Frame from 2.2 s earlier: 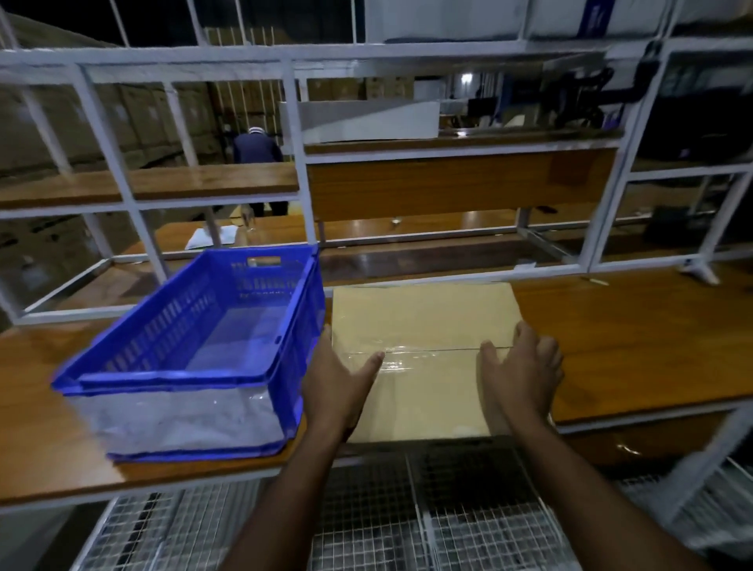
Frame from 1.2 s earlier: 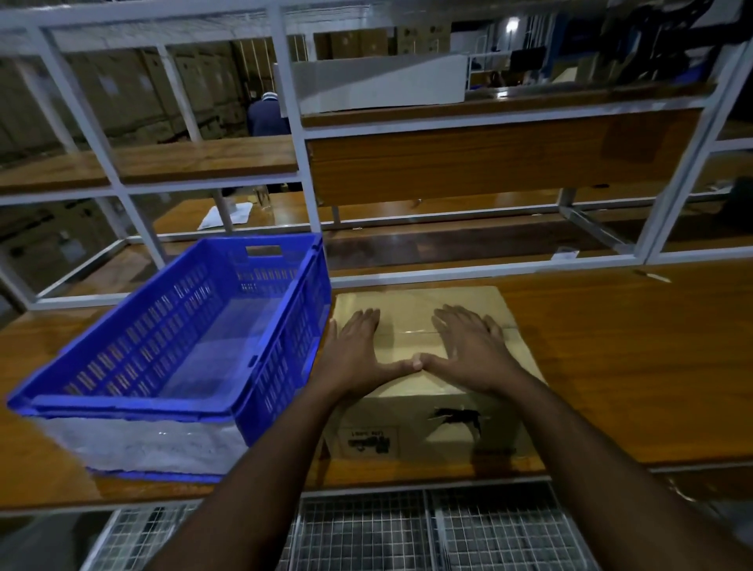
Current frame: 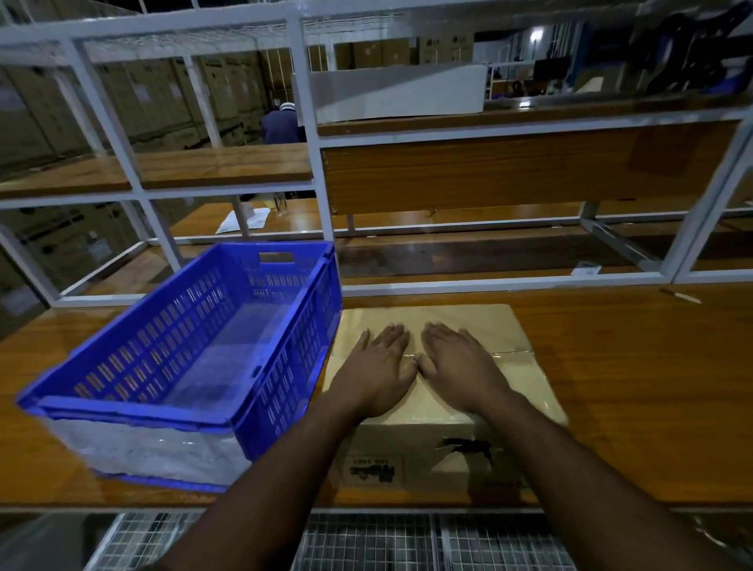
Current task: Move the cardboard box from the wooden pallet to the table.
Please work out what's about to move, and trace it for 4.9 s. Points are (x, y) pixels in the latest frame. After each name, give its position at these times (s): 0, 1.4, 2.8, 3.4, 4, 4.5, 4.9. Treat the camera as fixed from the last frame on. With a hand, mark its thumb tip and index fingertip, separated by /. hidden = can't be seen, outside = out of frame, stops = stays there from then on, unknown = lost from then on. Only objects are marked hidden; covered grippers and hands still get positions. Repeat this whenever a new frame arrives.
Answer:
PICO cardboard box with barcode labels: (438, 391) (433, 355) (435, 347) (435, 347) (433, 345) (431, 347) (434, 396)
left hand: (415, 356)/(409, 326) (388, 337)/(326, 290) (412, 308)/(405, 283) (391, 299)/(369, 271) (382, 293)/(334, 271) (377, 337)/(306, 291) (354, 335)/(333, 336)
right hand: (416, 350)/(423, 322) (475, 314)/(538, 277) (417, 303)/(414, 294) (460, 286)/(482, 288) (476, 286)/(512, 280) (492, 317)/(551, 280) (521, 322)/(552, 320)

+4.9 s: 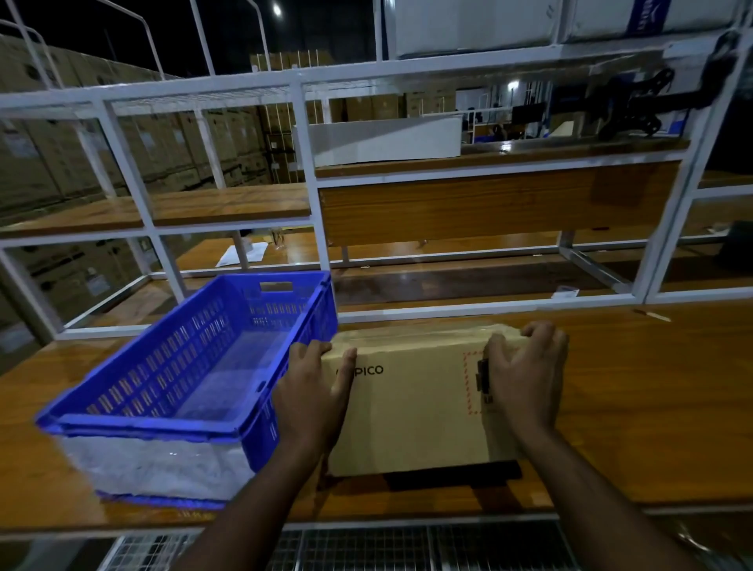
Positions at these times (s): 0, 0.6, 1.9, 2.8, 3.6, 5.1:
PICO cardboard box with barcode labels: (424, 403) (424, 398) (425, 393) (417, 378) (411, 362) (416, 360)
left hand: (350, 347)/(331, 352) (384, 380)/(364, 363) (393, 357)/(365, 334) (376, 360)/(319, 325) (403, 346)/(370, 298) (384, 355)/(335, 306)
right hand: (496, 333)/(523, 331) (458, 370)/(471, 356) (408, 350)/(425, 332) (468, 336)/(500, 314) (438, 321)/(457, 296) (475, 352)/(508, 342)

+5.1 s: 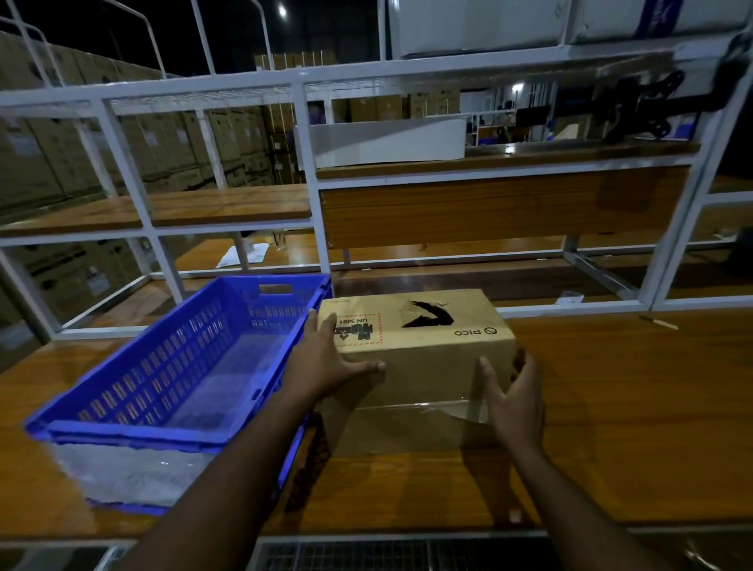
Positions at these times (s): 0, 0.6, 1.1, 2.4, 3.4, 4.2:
PICO cardboard box with barcode labels: (416, 369) (439, 343) (407, 363) (407, 362) (425, 325) (402, 363)
left hand: (384, 364)/(333, 311) (379, 378)/(349, 376) (372, 339)/(301, 279) (367, 418)/(351, 395) (356, 317)/(345, 290) (378, 325)/(365, 296)
right hand: (478, 361)/(511, 351) (430, 294)/(449, 255) (367, 332)/(382, 293) (439, 380)/(470, 358) (481, 289)/(498, 260) (401, 315)/(412, 287)

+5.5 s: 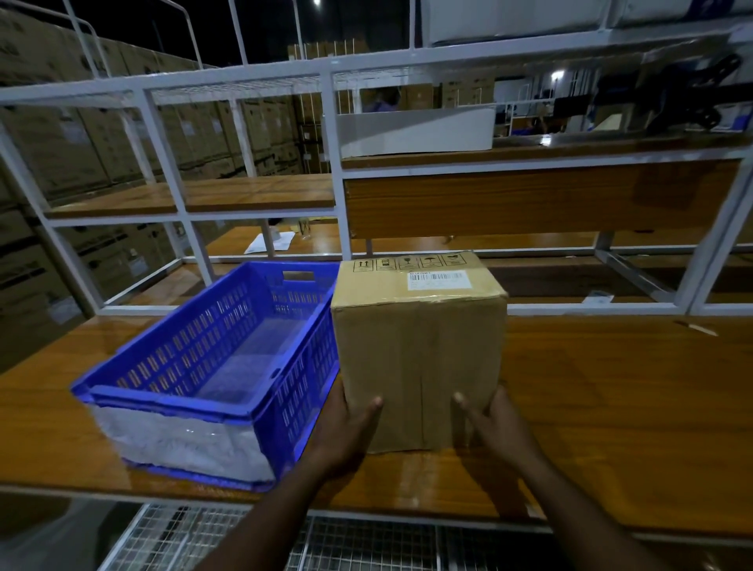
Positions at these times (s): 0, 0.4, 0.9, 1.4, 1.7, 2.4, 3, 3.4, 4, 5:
PICO cardboard box with barcode labels: (420, 351) (422, 315) (398, 246) (277, 173) (233, 208) (277, 286) (286, 289) stops
left hand: (382, 395)/(361, 373) (378, 375)/(360, 349) (338, 273)/(316, 236) (162, 181)/(195, 175) (129, 184)/(160, 181) (220, 267)/(218, 238) (229, 271)/(213, 235) (231, 268)/(199, 225) (224, 270)/(197, 234) outside
right hand: (455, 392)/(477, 372) (471, 382)/(480, 365) (495, 203)/(483, 194) (361, 142)/(364, 134) (276, 165)/(293, 161) (263, 243)/(288, 226) (289, 269)/(312, 232) (288, 266)/(319, 229) (236, 276)/(251, 240) (1, 447)/(15, 385)

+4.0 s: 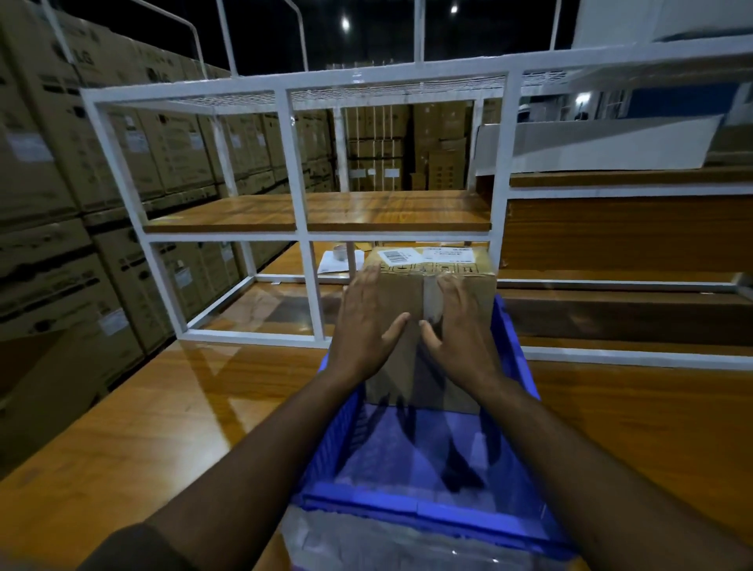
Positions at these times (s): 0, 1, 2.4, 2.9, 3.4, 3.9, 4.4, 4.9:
left hand: (407, 312)/(373, 264) outside outside outside outside outside outside unknown
right hand: (422, 320)/(442, 275) outside/(231, 507) outside outside outside outside outside outside

